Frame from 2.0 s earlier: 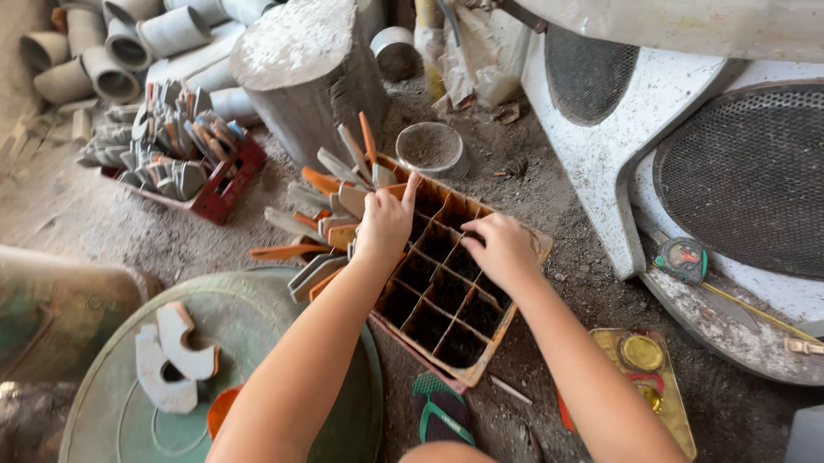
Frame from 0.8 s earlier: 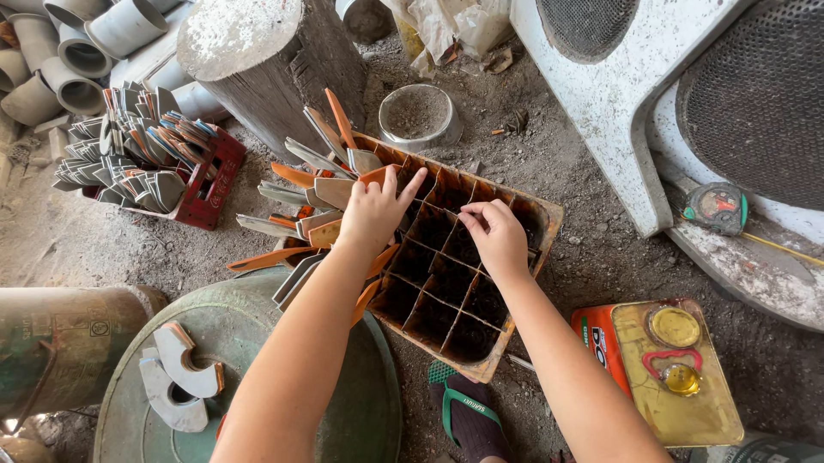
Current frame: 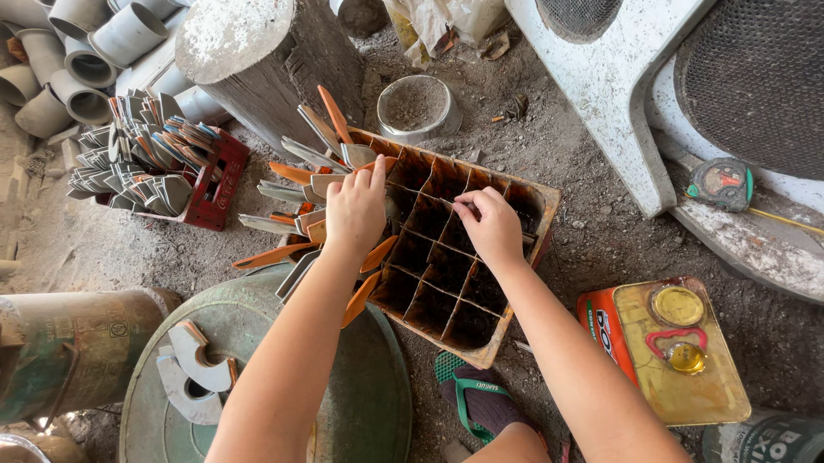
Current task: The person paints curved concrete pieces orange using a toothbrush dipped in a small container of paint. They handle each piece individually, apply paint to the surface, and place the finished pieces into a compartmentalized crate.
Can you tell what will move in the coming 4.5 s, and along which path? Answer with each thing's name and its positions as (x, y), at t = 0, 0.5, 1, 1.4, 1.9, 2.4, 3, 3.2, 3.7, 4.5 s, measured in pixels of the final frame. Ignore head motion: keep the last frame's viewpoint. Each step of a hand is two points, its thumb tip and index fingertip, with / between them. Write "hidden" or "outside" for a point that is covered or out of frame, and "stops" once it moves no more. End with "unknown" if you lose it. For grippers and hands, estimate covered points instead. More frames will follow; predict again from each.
gray curved flat piece: (390, 206) (390, 206) (389, 209) (393, 199) (394, 201) (392, 197) (397, 188) (400, 195) (385, 191) (385, 187)
small thin stick: (448, 203) (450, 202) (447, 204) (447, 204) (448, 205) (448, 205) (449, 203) (423, 194) (380, 172) hidden
left hand: (378, 192)/(378, 153) (391, 180)/(364, 158) (395, 204)/(373, 187) (374, 197)/(368, 188) (381, 179)/(376, 176) (378, 185)/(369, 177) (390, 177)/(378, 169) (386, 190)/(374, 181) (376, 189)/(365, 175) (374, 184)/(364, 174)
right hand: (456, 207)/(460, 203) (457, 207)/(461, 204) (457, 208)/(461, 205) (456, 209)/(460, 206) (456, 211)/(460, 208) (454, 212)/(459, 209) (455, 211)/(460, 209) (430, 202)/(435, 194) (390, 173)/(387, 162) (372, 166)/(374, 159)

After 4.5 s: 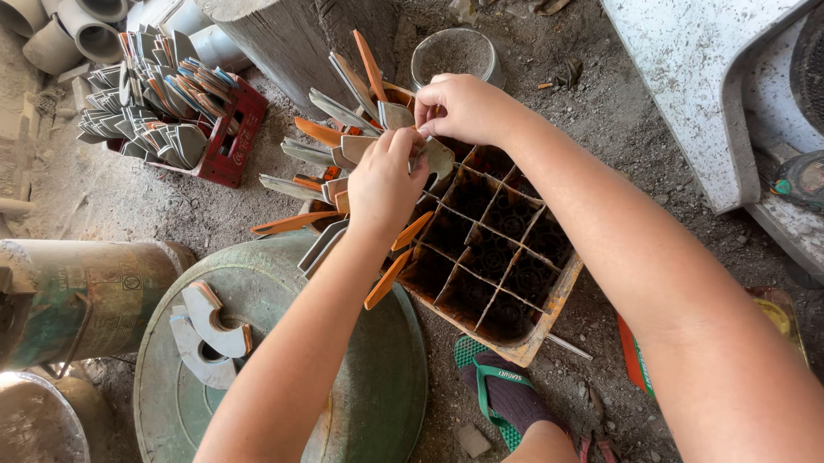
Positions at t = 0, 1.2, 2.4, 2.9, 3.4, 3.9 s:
gray curved flat piece: (438, 159) (408, 170) stops
left hand: (426, 156)/(415, 143) (395, 174)/(379, 164) (401, 175)/(383, 169) (403, 174)/(391, 169) stops
right hand: (422, 133)/(425, 125) (397, 158)/(402, 155) (401, 150)/(402, 153) (398, 151)/(404, 139) (403, 151)/(398, 148) (401, 150)/(400, 141)

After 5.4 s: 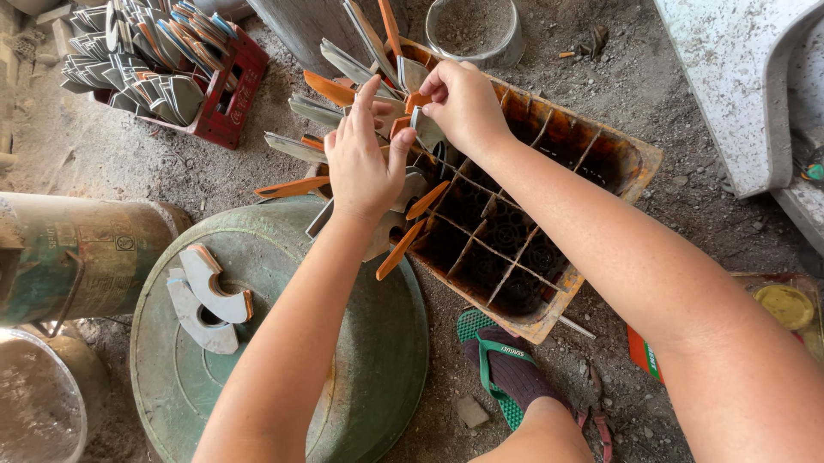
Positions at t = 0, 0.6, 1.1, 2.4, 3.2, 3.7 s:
left hand: (403, 123)/(372, 83) (386, 109)/(388, 100) (399, 165)/(395, 160) (376, 183)/(368, 171) (355, 154)/(356, 150) (220, 235)/(144, 198)
right hand: (422, 111)/(426, 96) (425, 105)/(430, 94) (429, 105)/(433, 95) (425, 103)/(430, 90) (429, 99)/(423, 88) (407, 65)/(406, 61)

